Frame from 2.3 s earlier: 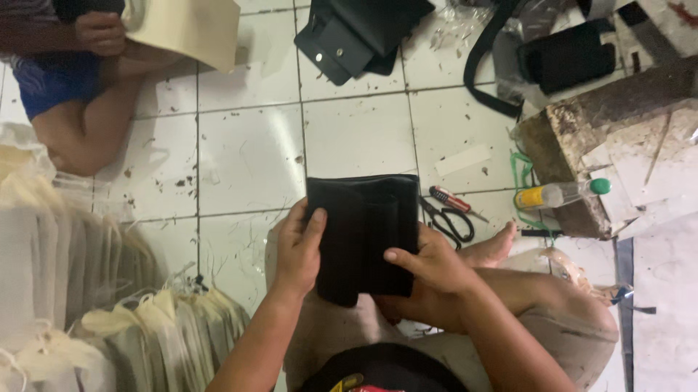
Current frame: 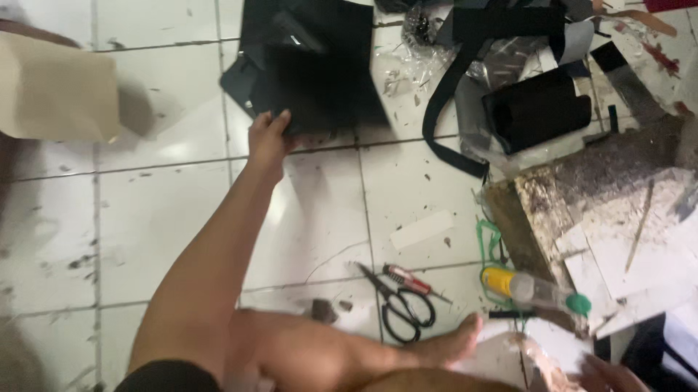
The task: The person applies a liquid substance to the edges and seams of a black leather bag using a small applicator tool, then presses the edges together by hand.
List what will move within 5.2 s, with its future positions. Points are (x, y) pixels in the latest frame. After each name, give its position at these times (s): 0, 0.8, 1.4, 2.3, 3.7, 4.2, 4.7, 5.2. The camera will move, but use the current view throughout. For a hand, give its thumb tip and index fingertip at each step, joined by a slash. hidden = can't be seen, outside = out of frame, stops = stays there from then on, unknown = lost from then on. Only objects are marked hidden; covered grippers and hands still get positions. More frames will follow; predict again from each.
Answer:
black leather flap bag: (322, 82) outside outside outside outside outside outside outside
small dark cloth applicator: (323, 311) (323, 311) (331, 298) (335, 368) outside outside outside (432, 332)
left hand: (288, 117)/(287, 118) outside outside outside/(167, 365) outside outside outside outside/(225, 385)
right hand: (565, 374)/(567, 367) (411, 308)/(420, 304) (331, 287)/(331, 277) (321, 358)/(326, 337) outside outside (295, 379)/(294, 364) (440, 329)/(447, 316)

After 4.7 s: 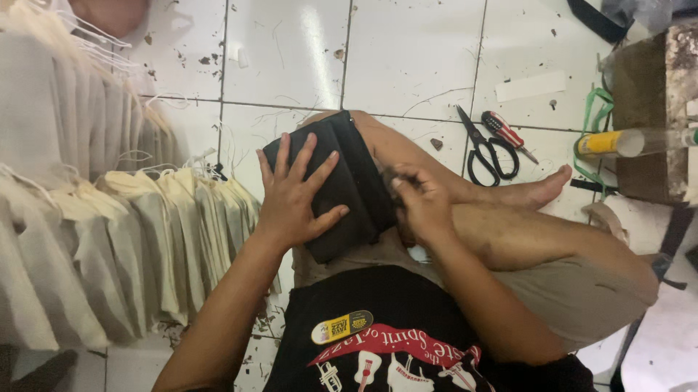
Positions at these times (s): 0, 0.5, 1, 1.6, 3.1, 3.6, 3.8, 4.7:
black leather flap bag: (330, 183) (346, 178) (350, 174) (350, 175) (348, 173) (334, 169) (342, 173) (345, 174)
small dark cloth applicator: (393, 180) (552, 139) (637, 151) outside (423, 148) (377, 168) (357, 123) hidden
clear plastic bottle with yellow label and green cap: (636, 142) (636, 142) (648, 143) (658, 133) (628, 146) stops
left hand: (350, 216)/(340, 161) (356, 204)/(359, 152) (358, 201)/(355, 150) (357, 200)/(356, 151) (374, 199)/(362, 146) (364, 202)/(352, 148) (364, 203)/(351, 148) (361, 209)/(349, 154)
right hand: (400, 182)/(399, 173) (551, 156)/(561, 146) outside outside (500, 159)/(469, 139) (385, 182)/(375, 172) (365, 129)/(357, 126) (400, 243)/(397, 245)

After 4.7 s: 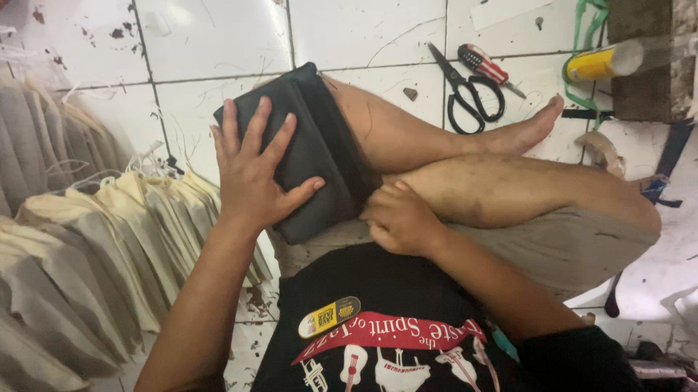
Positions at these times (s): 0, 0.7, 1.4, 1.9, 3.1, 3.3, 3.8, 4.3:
black leather flap bag: (297, 152) (291, 151) (289, 154) (281, 157) (281, 153) (284, 151) (281, 153) (289, 156)
small brownish rubber lump: (410, 94) (412, 89) (349, 100) (310, 91) (348, 183) (342, 165) (332, 153) (287, 72)
right hand: (377, 215)/(374, 217) (411, 95)/(416, 95) (352, 110)/(365, 96) (314, 99)/(314, 95) (354, 187)/(349, 187) (350, 178)/(346, 175) (339, 167)/(335, 162) (297, 78)/(293, 75)

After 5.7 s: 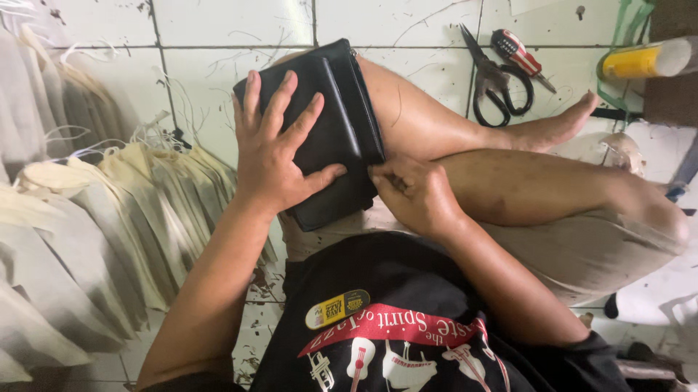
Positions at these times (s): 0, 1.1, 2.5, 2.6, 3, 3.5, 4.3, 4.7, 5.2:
small brownish rubber lump: (372, 171) (347, 109) (337, 77) (328, 68) (333, 72) (324, 58) (329, 29) (379, 64) (369, 76)
left hand: (348, 173)/(323, 103) (346, 171)/(320, 104) (346, 172)/(321, 104) (345, 170)/(321, 104) (345, 172)/(321, 106) (344, 171)/(320, 105) (342, 175)/(320, 105) (328, 172)/(321, 107) (335, 158)/(320, 90)
right hand: (378, 180)/(372, 177) (358, 118)/(354, 113) (344, 79)/(345, 78) (338, 73)/(336, 71) (343, 77)/(340, 77) (335, 67)/(333, 65) (340, 39)/(338, 35) (391, 74)/(404, 66) (374, 90)/(379, 73)

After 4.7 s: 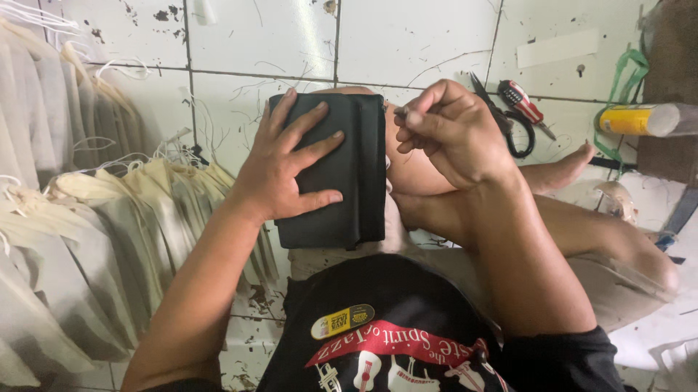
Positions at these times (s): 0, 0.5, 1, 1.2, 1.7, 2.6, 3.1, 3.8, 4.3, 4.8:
small brownish rubber lump: (400, 112) (389, 120) (357, 104) (363, 103) (356, 106) (357, 104) (362, 109) (363, 116) (360, 122) (363, 199)
left hand: (343, 202)/(342, 144) (351, 190)/(343, 129) stops
right hand: (411, 122)/(422, 116) (393, 133)/(398, 118) (364, 114)/(363, 107) (363, 108)/(369, 105) (362, 111)/(363, 109) (364, 111)/(365, 111) (366, 110)/(369, 112) (369, 114)/(371, 117) (366, 129)/(370, 132) (368, 197)/(369, 200)

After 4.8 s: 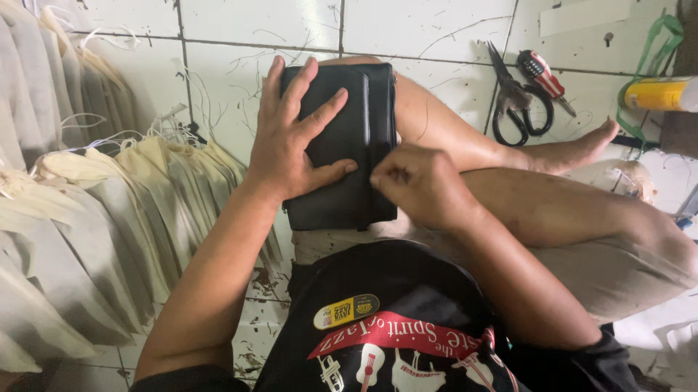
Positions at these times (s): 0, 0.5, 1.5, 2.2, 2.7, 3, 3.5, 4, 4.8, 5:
black leather flap bag: (339, 146) (338, 146) (338, 145) (341, 144) (343, 145) (343, 144) (352, 143) (353, 146) (343, 149) (342, 150)
small dark cloth applicator: (514, 96) (514, 96) (514, 96) (514, 96) (514, 96) (514, 96) (516, 89) (518, 82) (376, 99) (371, 77)
small brownish rubber lump: (374, 180) (376, 197) (380, 141) (377, 80) (361, 79) (357, 73) (437, 54) stops
right hand: (379, 177)/(380, 181) (379, 201)/(380, 208) (388, 140)/(393, 146) (380, 82)/(389, 88) (369, 83)/(374, 90) (372, 72)/(375, 80) (472, 80)/(481, 50) (513, 95)/(504, 82) (379, 120)/(369, 112) (371, 97)/(364, 92)

